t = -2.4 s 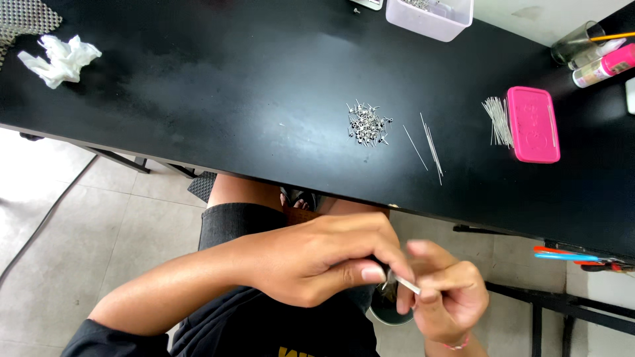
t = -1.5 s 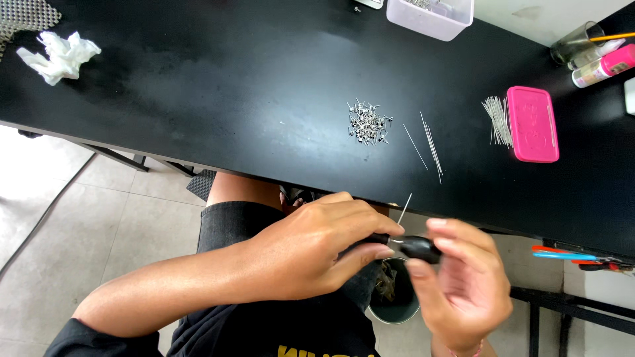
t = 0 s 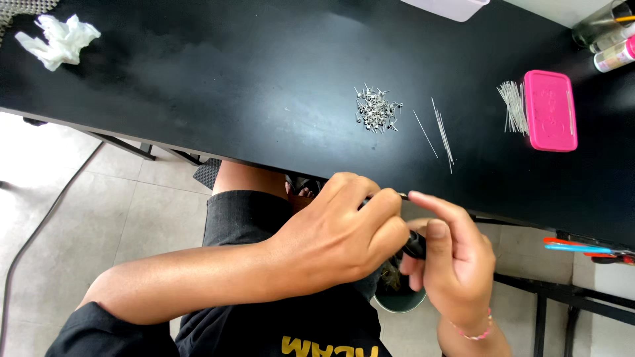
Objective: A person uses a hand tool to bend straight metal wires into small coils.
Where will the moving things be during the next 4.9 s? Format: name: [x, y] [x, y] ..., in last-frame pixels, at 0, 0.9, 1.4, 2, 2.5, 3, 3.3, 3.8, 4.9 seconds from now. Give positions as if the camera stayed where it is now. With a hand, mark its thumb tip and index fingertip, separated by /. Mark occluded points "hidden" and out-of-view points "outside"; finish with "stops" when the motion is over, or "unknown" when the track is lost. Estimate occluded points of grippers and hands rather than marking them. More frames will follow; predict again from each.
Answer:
black-handled coiling tool with metal rod: [367, 205] [365, 209] [364, 211] [362, 212] [360, 212] [373, 223] [368, 218] [360, 210] [376, 227]
black winding knob: [415, 245] [405, 237] [419, 249] [400, 238] [412, 253] [410, 247] [405, 236] [415, 250] [415, 246]
left hand: [388, 211]/[376, 234] [374, 208]/[385, 216] [391, 219]/[380, 233] [380, 217]/[377, 228] [394, 223]/[374, 238] [378, 213]/[390, 222] [368, 210]/[371, 223] [372, 208]/[372, 229] [375, 238]/[379, 225]
right hand: [439, 223]/[419, 198] [397, 245]/[412, 248] [426, 244]/[407, 213] [392, 254]/[403, 253] [424, 243]/[402, 217] [430, 272]/[408, 199] [401, 242]/[413, 221] [399, 246]/[399, 211] [394, 241]/[387, 231]

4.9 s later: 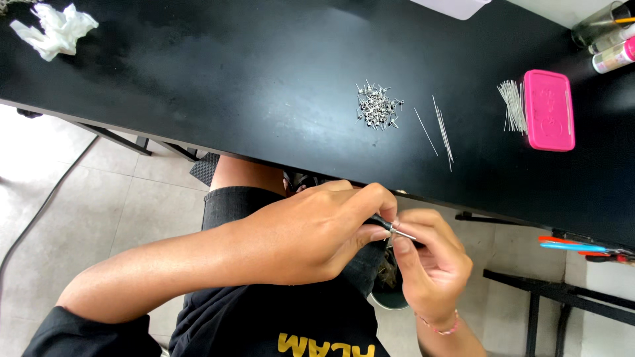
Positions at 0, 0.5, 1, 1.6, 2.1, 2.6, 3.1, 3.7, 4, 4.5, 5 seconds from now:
black-handled coiling tool with metal rod: [380, 223] [371, 157] [363, 109] [399, 154] [396, 253] [393, 258] [399, 247] [393, 226] [394, 229] [381, 209] hidden
black winding knob: [418, 243] [444, 202] hidden hidden [442, 279] hidden hidden [445, 239] [432, 239] [416, 235] [420, 234]
thin metal wire: [426, 132] [426, 132] [443, 120] [432, 197] [440, 258] [427, 273] [424, 254] [437, 194] [436, 196] hidden hidden
left hand: [379, 234]/[383, 221] [384, 166]/[382, 167] [362, 117]/[373, 102] [399, 184]/[401, 187] [385, 236]/[391, 231] [382, 238]/[390, 241] [392, 261]/[421, 264] [402, 240]/[410, 222] [401, 238]/[411, 223] [399, 225]/[389, 225] [388, 202]/[396, 211]
right hand: [397, 237]/[389, 227] [424, 181]/[417, 185] [456, 137]/[456, 142] [437, 213]/[435, 210] [465, 255]/[455, 265] [444, 279]/[444, 288] [435, 267]/[433, 263] [442, 248]/[454, 232] [429, 245]/[441, 234] [414, 202]/[418, 258] [409, 237]/[426, 232]

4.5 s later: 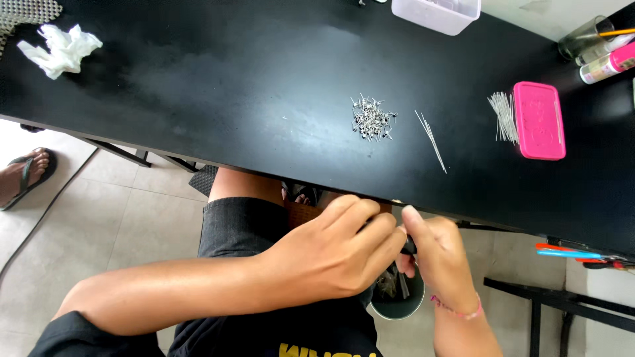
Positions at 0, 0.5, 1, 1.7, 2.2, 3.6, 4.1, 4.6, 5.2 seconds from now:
black-handled coiling tool with metal rod: [371, 220] hidden hidden [366, 232] [355, 221] [351, 223] [352, 223] [353, 222] [344, 224]
black winding knob: [409, 245] [412, 244] [405, 255] [410, 264] [408, 264] [407, 262] [393, 250] [400, 265] [415, 263]
left hand: [388, 235]/[380, 236] [377, 214]/[385, 222] [376, 222]/[363, 247] [392, 235]/[373, 252] [377, 231]/[364, 253] [375, 227]/[363, 245] [360, 217]/[360, 239] [398, 241]/[367, 243] [392, 280]/[394, 260]
right hand: [406, 213]/[411, 267] [401, 247]/[417, 242] [425, 238]/[428, 209] [426, 286]/[392, 221] [431, 248]/[422, 221] [395, 257]/[396, 230] [392, 259]/[399, 255] [421, 253]/[401, 220] [439, 232]/[381, 210]

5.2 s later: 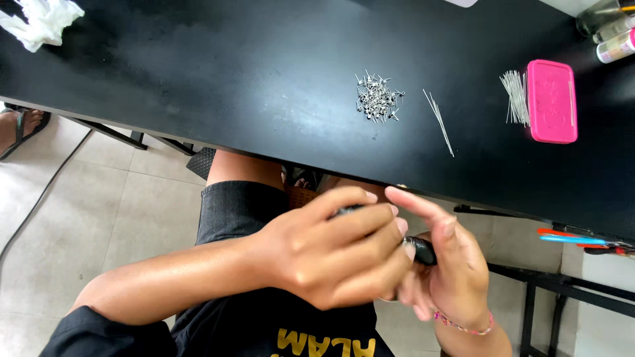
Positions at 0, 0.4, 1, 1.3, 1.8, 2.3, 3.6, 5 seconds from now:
black-handled coiling tool with metal rod: [352, 211] [362, 210] [356, 102] [386, 106] [398, 223] [396, 248] [387, 222] hidden
black winding knob: [423, 251] [465, 187] [453, 197] [447, 202] [430, 259] hidden [440, 233] [414, 236]
thin metal wire: hidden hidden [440, 115] [406, 164] [427, 234] [423, 258] [419, 194] [427, 206]
left hand: [404, 273]/[406, 250] [372, 220]/[370, 196] [368, 114]/[347, 94] [396, 141]/[402, 127] [382, 202]/[381, 201] [385, 231]/[383, 226] [395, 233]/[403, 220] [382, 212]/[393, 216]
right hand: [450, 219]/[388, 196] [462, 199]/[484, 182] [454, 125]/[454, 131] [412, 179]/[412, 189] [459, 240]/[457, 241] [454, 269]/[444, 265] [430, 237]/[439, 229] [412, 248]/[422, 228]

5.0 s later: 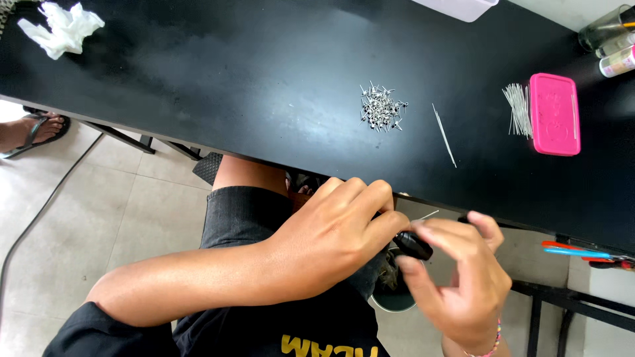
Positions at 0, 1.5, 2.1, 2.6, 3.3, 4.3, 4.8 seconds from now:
black-handled coiling tool with metal rod: hidden [362, 212] [363, 210] [362, 210] [361, 210] [351, 212] [346, 213]
black winding knob: [414, 245] [410, 256] [409, 254] [408, 237] [408, 257] [403, 249] [427, 265]
left hand: [382, 221]/[393, 225] [385, 216]/[373, 242] [384, 214]/[378, 239] [376, 213]/[383, 223] [382, 213]/[378, 235] [387, 213]/[381, 229] [398, 283]/[406, 256]
right hand: [412, 257]/[422, 237] [434, 228]/[426, 202] [424, 233]/[387, 204] [416, 240]/[439, 217] [424, 243]/[395, 203] [408, 240]/[410, 207] [446, 232]/[388, 209]

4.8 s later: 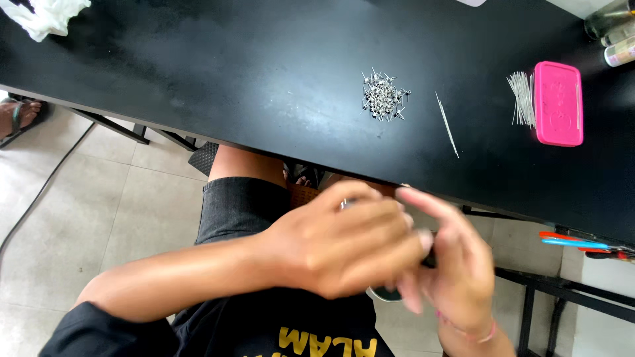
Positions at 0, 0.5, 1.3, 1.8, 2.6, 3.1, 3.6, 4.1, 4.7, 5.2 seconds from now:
black-handled coiling tool with metal rod: [348, 205] [378, 227] [372, 150] [368, 112] [380, 166] [381, 256] [381, 252] [381, 250] [389, 221] [388, 227]
black winding knob: [430, 258] [421, 246] hidden hidden hidden [421, 278] [414, 259] [409, 244] [441, 232] [417, 237]
thin metal wire: hidden hidden hidden [445, 113] [410, 215] [413, 263] [409, 274] [406, 269] [423, 192] [414, 192]
left hand: [404, 278]/[411, 250] [377, 239]/[384, 219] [382, 123]/[412, 127] [370, 125]/[384, 112] [385, 203]/[389, 204] [368, 239]/[374, 237] [372, 236]/[376, 238] [380, 258]/[397, 247] [391, 230]/[408, 214] [395, 237]/[406, 221]
right hand: [451, 225]/[390, 201] [399, 234]/[391, 228] [448, 142]/[467, 125] [459, 133]/[462, 142] [426, 231]/[423, 228] [448, 270]/[440, 268] [417, 287]/[429, 290] [416, 285]/[414, 278] [449, 241]/[443, 229] [410, 247]/[436, 234]

